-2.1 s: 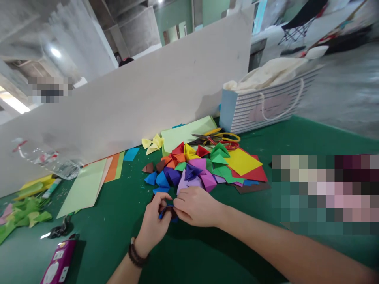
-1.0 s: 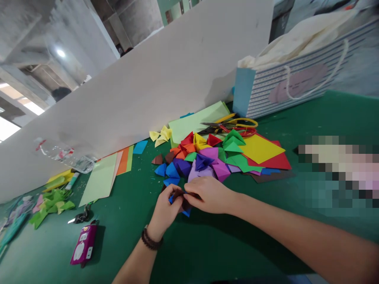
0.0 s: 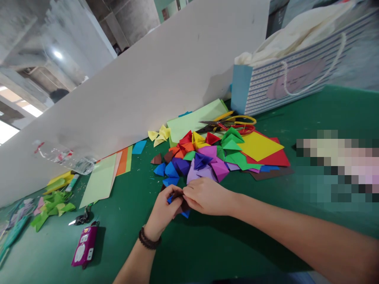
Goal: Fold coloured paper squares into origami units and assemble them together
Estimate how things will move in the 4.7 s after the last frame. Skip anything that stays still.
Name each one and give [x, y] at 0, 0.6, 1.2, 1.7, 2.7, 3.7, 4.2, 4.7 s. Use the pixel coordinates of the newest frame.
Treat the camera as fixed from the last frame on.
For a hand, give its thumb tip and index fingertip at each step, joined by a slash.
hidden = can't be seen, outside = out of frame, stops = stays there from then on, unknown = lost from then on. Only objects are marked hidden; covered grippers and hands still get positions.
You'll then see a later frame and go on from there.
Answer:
brown and blue origami assembly: [180, 200] [181, 200] [177, 193] [183, 197] [179, 187] [183, 195] stops
left hand: [182, 199]/[185, 196] [184, 198]/[184, 195] [176, 187]/[172, 185] [183, 188]/[180, 187] [168, 186]/[170, 189] [177, 188]/[179, 191] stops
right hand: [185, 197]/[189, 199] [185, 195]/[189, 197] [185, 186]/[190, 188] [185, 182]/[184, 185] [184, 188]/[180, 179] [185, 187]/[182, 188] [185, 187]/[182, 188] [187, 188]/[185, 195]

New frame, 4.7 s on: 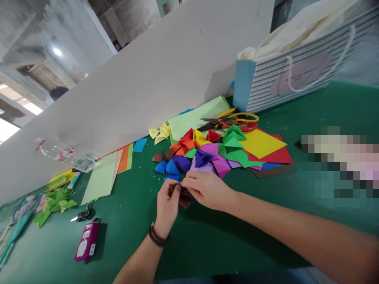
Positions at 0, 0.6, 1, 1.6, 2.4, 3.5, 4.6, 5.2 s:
left hand: [179, 184]/[181, 188] [181, 187]/[184, 192] [184, 189]/[186, 192] [182, 185]/[184, 192] [179, 183]/[181, 188] [187, 190]/[187, 189] [182, 189]/[185, 191] [185, 190]/[186, 182]
right hand: [187, 185]/[186, 192] [183, 188]/[184, 188] [187, 189]/[188, 190] [187, 186]/[186, 187] [186, 182]/[191, 189] [189, 188]/[192, 192] [187, 187]/[193, 192] [191, 185]/[197, 190]

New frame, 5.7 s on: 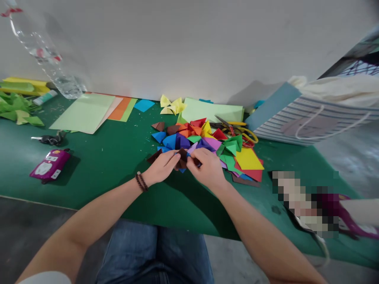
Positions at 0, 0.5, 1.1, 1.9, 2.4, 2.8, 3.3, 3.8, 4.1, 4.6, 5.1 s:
brown and blue origami assembly: [183, 159] [184, 163] [181, 163] [180, 160] [173, 151] [176, 153] [175, 153] [174, 154] [177, 156] [183, 154] [185, 155]
left hand: [181, 155]/[184, 160] [181, 156]/[176, 166] [177, 158]/[177, 165] [182, 161]/[184, 159] [176, 154]/[176, 149] [179, 157]/[179, 151] [179, 156]/[179, 151] [179, 155]/[181, 149] [179, 155]/[181, 150] [180, 162]/[187, 144] [178, 159]/[185, 146]
right hand: [190, 158]/[195, 165] [188, 160]/[197, 166] [184, 162]/[194, 168] [185, 158]/[193, 166] [184, 163]/[180, 160] [181, 162]/[178, 163] [180, 162]/[179, 162] [181, 160]/[182, 160] [179, 160]/[186, 148] [182, 157]/[185, 142] [181, 160]/[184, 153]

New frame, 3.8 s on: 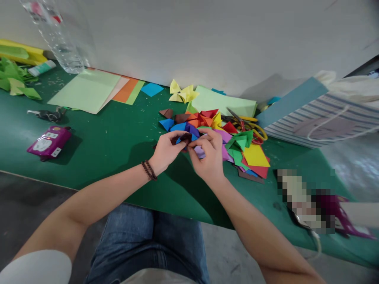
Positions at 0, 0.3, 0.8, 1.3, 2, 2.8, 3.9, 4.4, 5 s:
brown and blue origami assembly: [184, 141] [186, 144] [192, 142] [195, 143] [192, 142] [196, 142] stops
left hand: [189, 142]/[191, 136] [190, 142]/[191, 137] [189, 150]/[198, 131] [187, 146]/[197, 133] [186, 144]/[189, 134] [189, 142]/[179, 153] [189, 142]/[181, 156] stops
right hand: [191, 147]/[193, 148] [188, 148]/[198, 135] [192, 145]/[196, 129] [189, 148]/[193, 141] [195, 142]/[194, 143] [199, 146]/[196, 143] [195, 146]/[197, 156] [196, 147]/[194, 155] [198, 147]/[202, 158]

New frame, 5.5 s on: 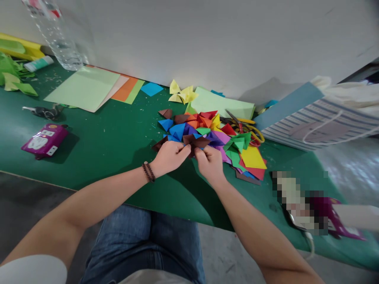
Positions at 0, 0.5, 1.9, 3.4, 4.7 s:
brown and blue origami assembly: [194, 144] [193, 143] [198, 147] [192, 148] [195, 135]
left hand: [191, 146]/[177, 158] [190, 145]/[177, 157] [194, 153]/[193, 145] [189, 141]/[185, 146] [186, 139]/[190, 129]
right hand: [196, 150]/[201, 161] [193, 148]/[198, 159] [206, 146]/[201, 138] [197, 144]/[192, 150] [206, 144]/[202, 145]

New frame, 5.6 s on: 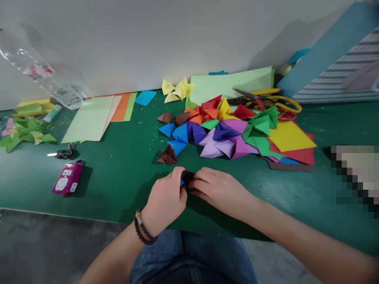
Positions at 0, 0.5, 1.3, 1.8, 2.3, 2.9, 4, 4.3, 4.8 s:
brown and blue origami assembly: [187, 180] [188, 181] [190, 181] [191, 181] [190, 181] [196, 183] [195, 181] [202, 147] [207, 142]
left hand: [180, 186]/[185, 174] [182, 187]/[185, 182] [186, 187]/[184, 188] [184, 189]/[185, 188] [186, 188]/[186, 188] [186, 189]/[187, 187] [189, 187]/[185, 187] [208, 176]/[201, 162] [207, 147]/[202, 161]
right hand: [193, 187]/[191, 188] [197, 187]/[194, 191] [201, 188]/[198, 192] [200, 186]/[198, 191] [200, 186]/[197, 191] [209, 192]/[201, 190] [208, 183]/[202, 173] [206, 148]/[209, 154] [210, 147]/[218, 156]

